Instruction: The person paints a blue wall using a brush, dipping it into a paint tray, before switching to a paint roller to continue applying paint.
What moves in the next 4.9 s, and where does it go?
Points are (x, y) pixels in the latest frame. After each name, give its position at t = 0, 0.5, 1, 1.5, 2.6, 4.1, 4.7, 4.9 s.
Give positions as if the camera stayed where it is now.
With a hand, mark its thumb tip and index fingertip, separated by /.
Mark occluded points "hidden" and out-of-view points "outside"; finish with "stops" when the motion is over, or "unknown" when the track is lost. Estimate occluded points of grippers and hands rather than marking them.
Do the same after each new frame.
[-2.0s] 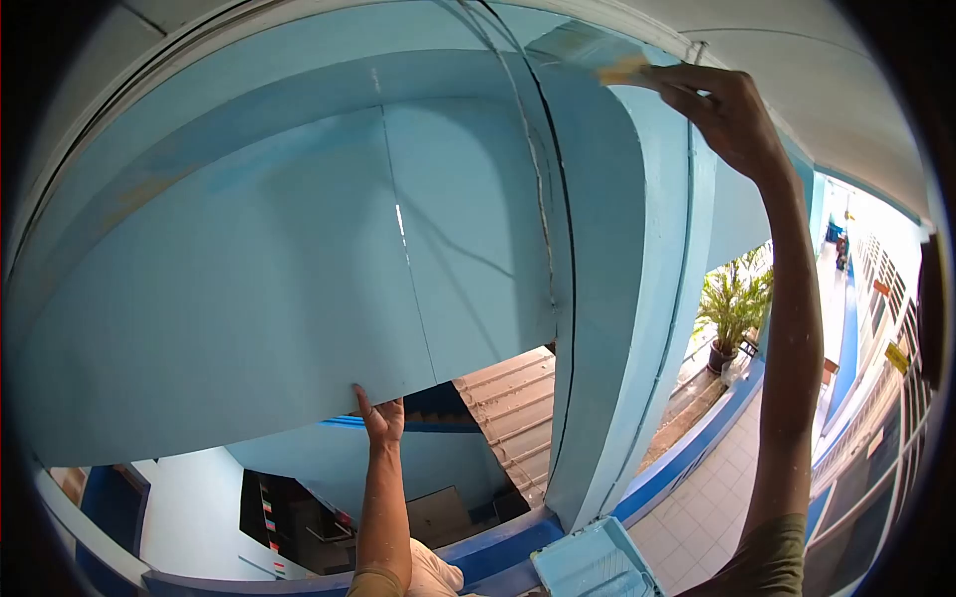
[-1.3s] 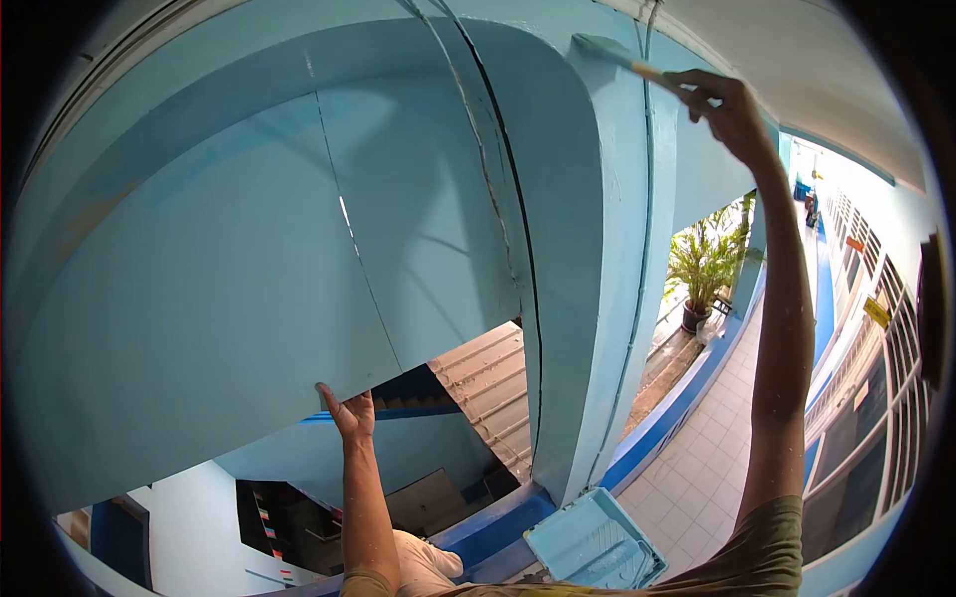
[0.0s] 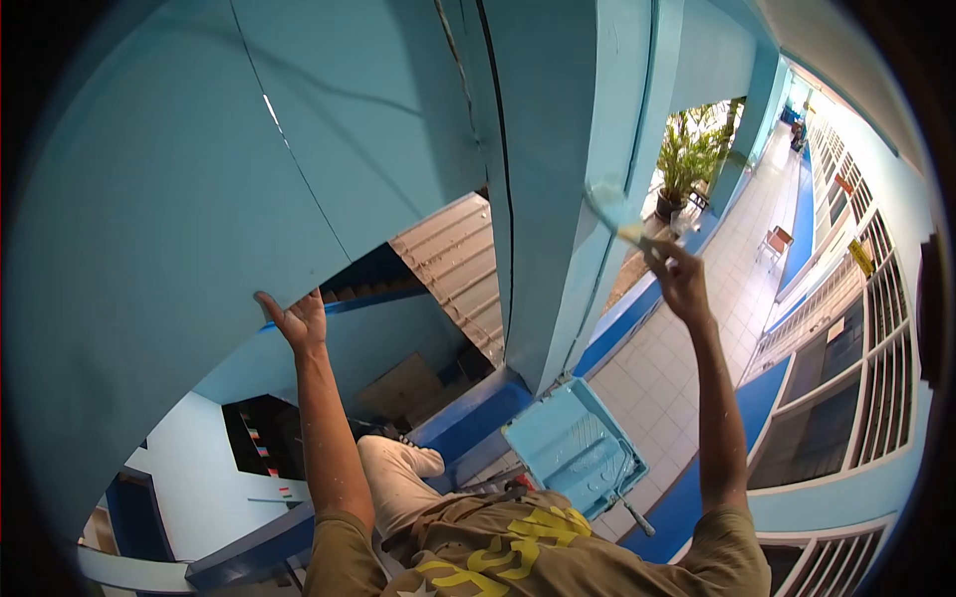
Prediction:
wide paintbrush with orange-tipped handle: (630, 234) (611, 424) (568, 432) (575, 436) (593, 464) (485, 264) outside outside
right hand: (652, 254)/(648, 238) (624, 437)/(624, 427) (579, 436)/(579, 430) (589, 435)/(585, 438) (602, 468)/(604, 471) (520, 300)/(499, 279) outside outside

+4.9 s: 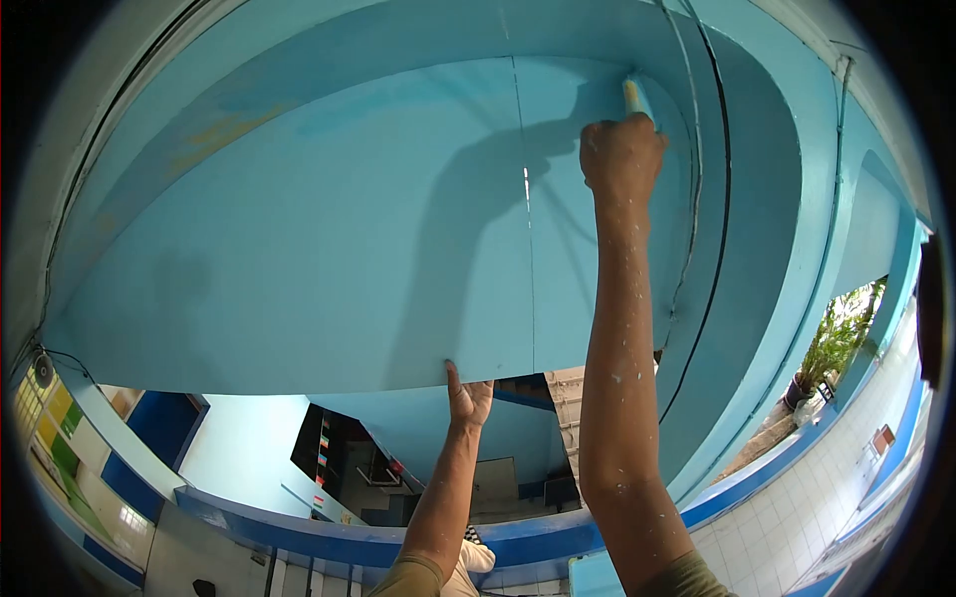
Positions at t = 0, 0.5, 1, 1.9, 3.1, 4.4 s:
wide paintbrush with orange-tipped handle: (633, 100) (425, 78) (456, 70) (563, 103) (664, 158) (655, 324)
right hand: (604, 137)/(624, 137) (406, 136)/(424, 141) (417, 118)/(436, 108) (598, 154)/(570, 111) (650, 202)/(669, 178) (645, 355)/(659, 338)

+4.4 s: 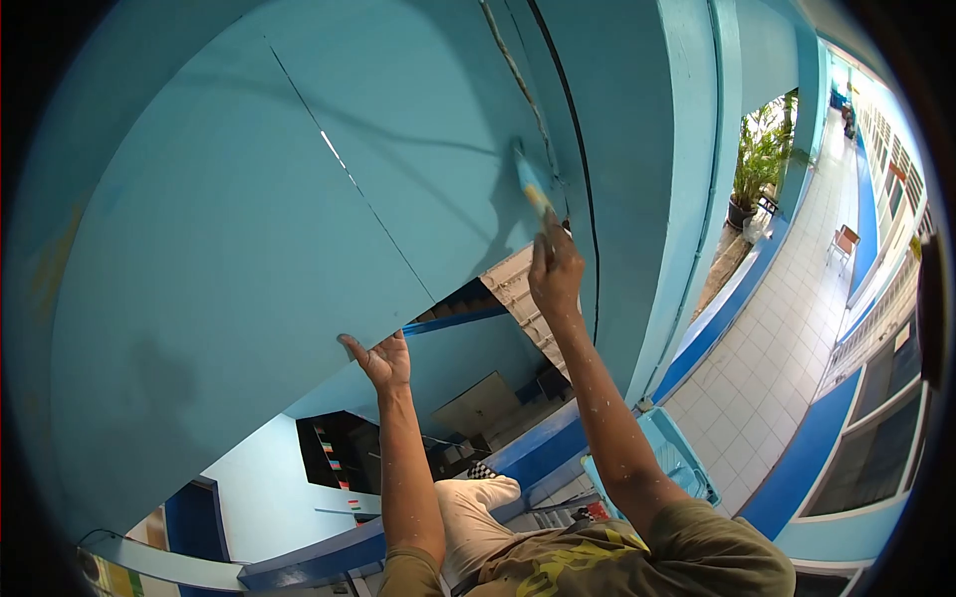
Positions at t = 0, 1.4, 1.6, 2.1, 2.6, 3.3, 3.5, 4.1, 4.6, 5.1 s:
wide paintbrush with orange-tipped handle: (538, 199) (513, 193) (465, 97) (521, 232) (455, 54) (508, 161) (529, 238) (560, 301) (661, 461) (651, 475)
right hand: (541, 236)/(549, 212) (554, 216)/(539, 197) (512, 114)/(502, 103) (539, 265)/(529, 235) (494, 104)/(479, 78) (546, 208)/(530, 180) (548, 267)/(537, 244) (585, 324)/(577, 301) (676, 466)/(674, 460) (665, 477)/(663, 472)

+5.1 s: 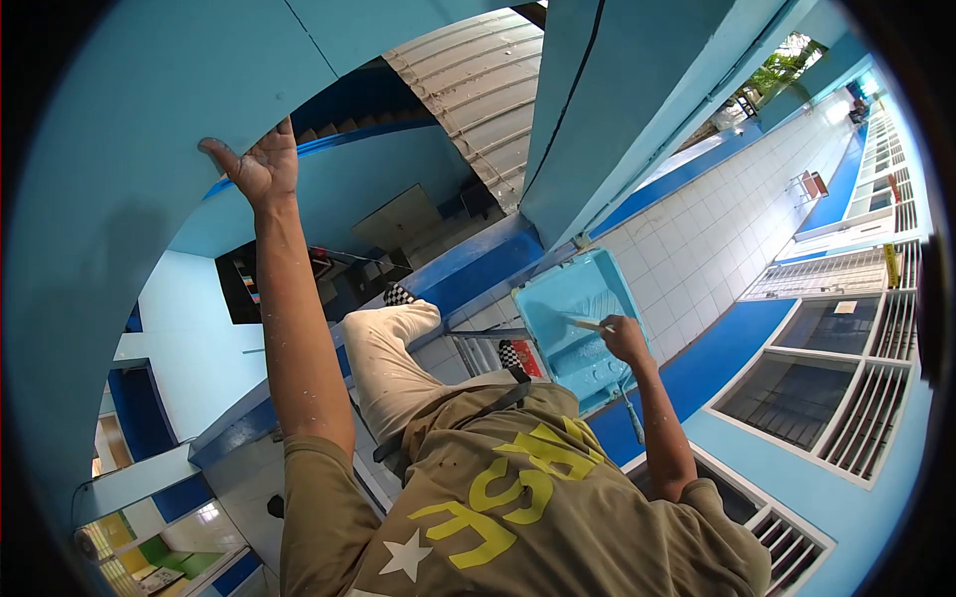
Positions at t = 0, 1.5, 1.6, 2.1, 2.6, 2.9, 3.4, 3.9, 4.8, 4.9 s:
wide paintbrush with orange-tipped handle: (590, 325) (639, 308) (626, 265) hidden hidden hidden (362, 41) hidden hidden hidden
right hand: (606, 332)/(604, 325) (660, 323)/(653, 317) (651, 284)/(643, 276) unknown

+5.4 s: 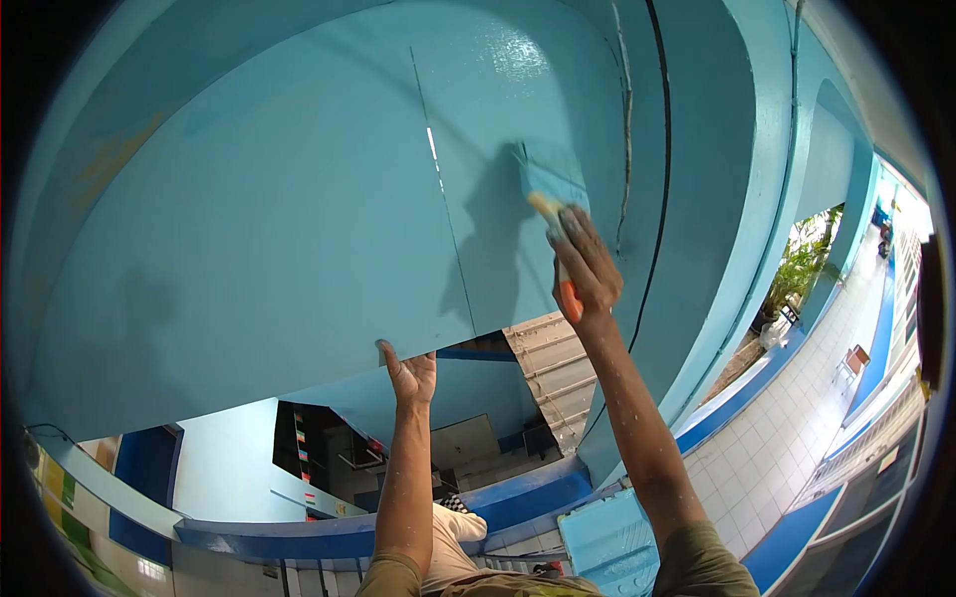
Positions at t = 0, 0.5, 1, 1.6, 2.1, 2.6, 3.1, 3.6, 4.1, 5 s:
wide paintbrush with orange-tipped handle: (548, 209) (568, 166) (522, 68) (547, 83) (561, 293) (553, 318) (599, 291) (586, 315) (558, 317) (612, 304)
right hand: (552, 243)/(549, 224) (564, 204)/(566, 181) (526, 107)/(523, 88) (551, 117)/(549, 108) (561, 317)/(561, 309) (552, 342)/(554, 334) (592, 313)/(596, 309) (577, 335)/(584, 329) (553, 342)/(558, 332) (600, 324)/(606, 318)

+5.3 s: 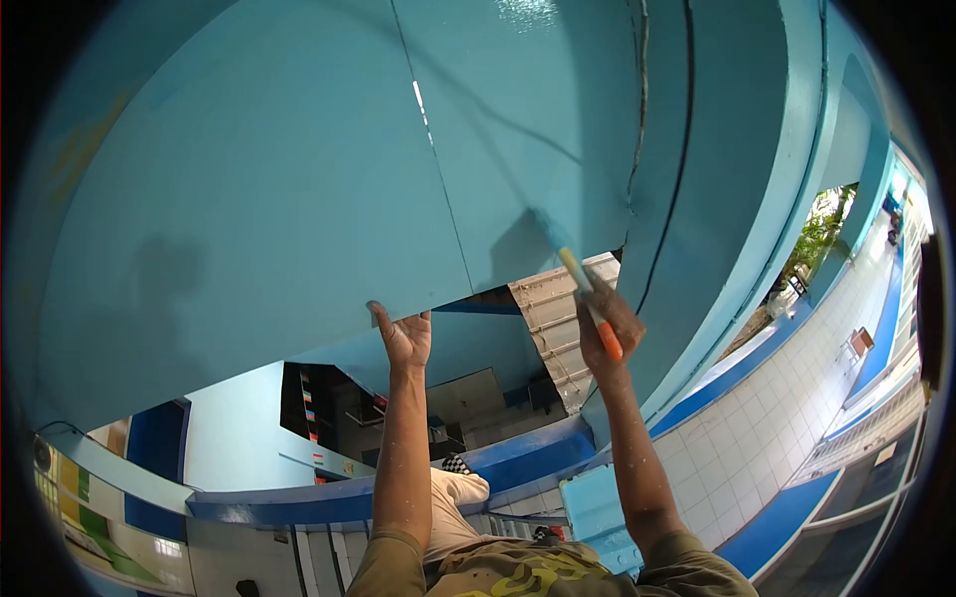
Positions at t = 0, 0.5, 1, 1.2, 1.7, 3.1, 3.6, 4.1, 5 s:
wide paintbrush with orange-tipped handle: (572, 266) (546, 198) (497, 125) outside (506, 301) outside (525, 56) (543, 130) outside
right hand: (579, 297)/(582, 291) (568, 236)/(558, 222) (550, 145)/(515, 129) outside (545, 325)/(527, 314) outside (563, 92)/(543, 82) (571, 176)/(561, 169) outside

